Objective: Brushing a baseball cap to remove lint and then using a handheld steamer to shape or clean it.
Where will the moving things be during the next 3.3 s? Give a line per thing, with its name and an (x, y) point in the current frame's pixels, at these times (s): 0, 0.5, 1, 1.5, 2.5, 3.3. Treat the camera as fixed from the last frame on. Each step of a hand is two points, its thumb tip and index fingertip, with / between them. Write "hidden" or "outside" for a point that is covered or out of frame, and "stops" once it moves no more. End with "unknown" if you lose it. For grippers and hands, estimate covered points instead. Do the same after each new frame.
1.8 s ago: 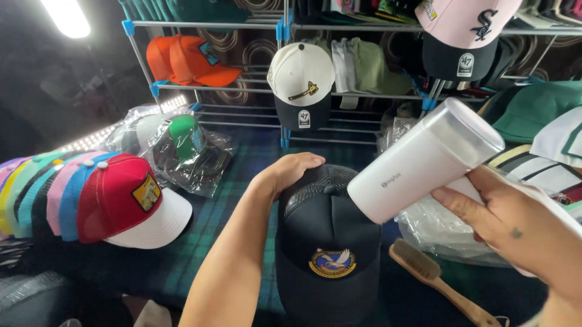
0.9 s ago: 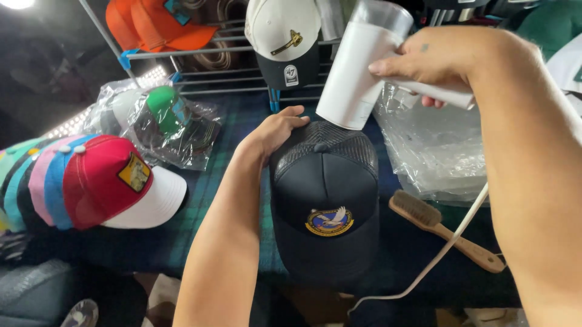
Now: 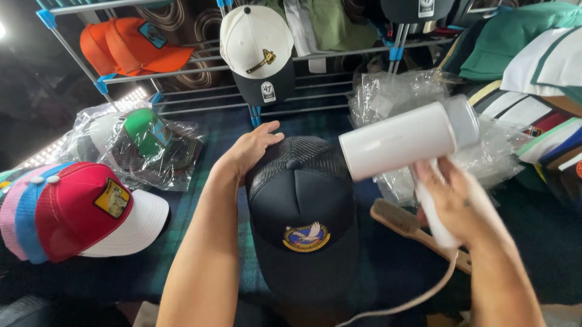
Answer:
white handheld steamer: (409, 141) (414, 151) (298, 82) (384, 135) (425, 235) (402, 174)
left hand: (281, 135)/(281, 124) (279, 135)/(279, 124) (259, 133)/(255, 114) (276, 171)/(279, 152) (272, 163)/(281, 149) (268, 165)/(279, 148)
right hand: (419, 162)/(412, 162) (428, 189)/(426, 166) (307, 86)/(326, 85) (396, 139)/(407, 163) (408, 270)/(410, 264) (396, 226)/(433, 181)

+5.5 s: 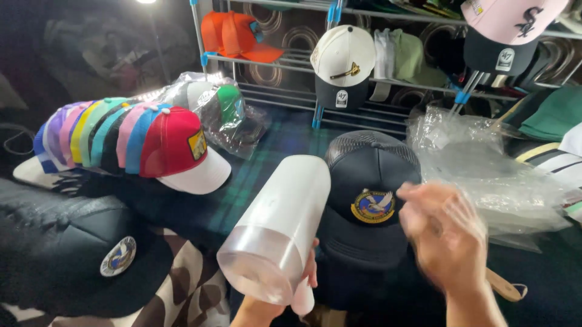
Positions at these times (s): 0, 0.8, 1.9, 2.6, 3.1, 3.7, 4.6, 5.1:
white handheld steamer: (280, 225) (319, 196) (433, 113) (382, 112) (355, 250) (411, 257) (405, 120) (445, 120)
left hand: (335, 283)/(316, 307) (340, 229)/(311, 194) (389, 147)/(381, 120) (345, 156)/(343, 131) (330, 260)/(328, 225) (366, 255)/(363, 225) (370, 164)/(355, 132) (390, 151)/(389, 141)
right hand: (408, 206)/(402, 191) (401, 147)/(386, 137) (398, 153)/(390, 148) (403, 145)/(386, 137) (406, 144)/(390, 135) (406, 145)/(390, 135) (406, 145)/(389, 144) (414, 146)/(400, 149)

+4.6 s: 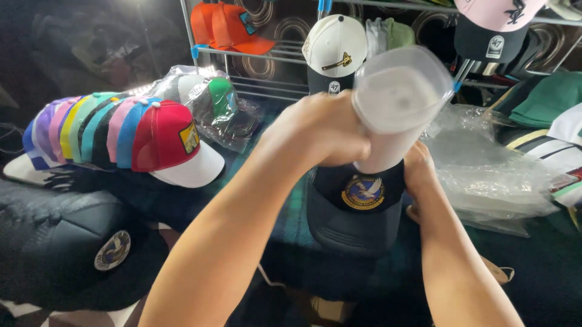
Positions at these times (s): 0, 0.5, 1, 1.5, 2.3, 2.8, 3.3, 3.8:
white handheld steamer: (397, 111) (436, 110) (290, 146) (391, 236) (278, 228) (477, 256) (457, 212) (456, 217)
left hand: (363, 154)/(349, 124) (382, 141)/(382, 132) (300, 185)/(285, 158) (345, 233)/(343, 229) (293, 280)/(275, 255) (400, 265)/(401, 277) (361, 123)/(362, 122) (356, 125)/(357, 120)
right hand: (400, 137)/(383, 136) (408, 138)/(394, 142) (404, 133)/(383, 125) (406, 133)/(386, 127) (419, 197)/(406, 189) (457, 246)/(447, 236) (425, 253)/(430, 241) (427, 256)/(428, 242)

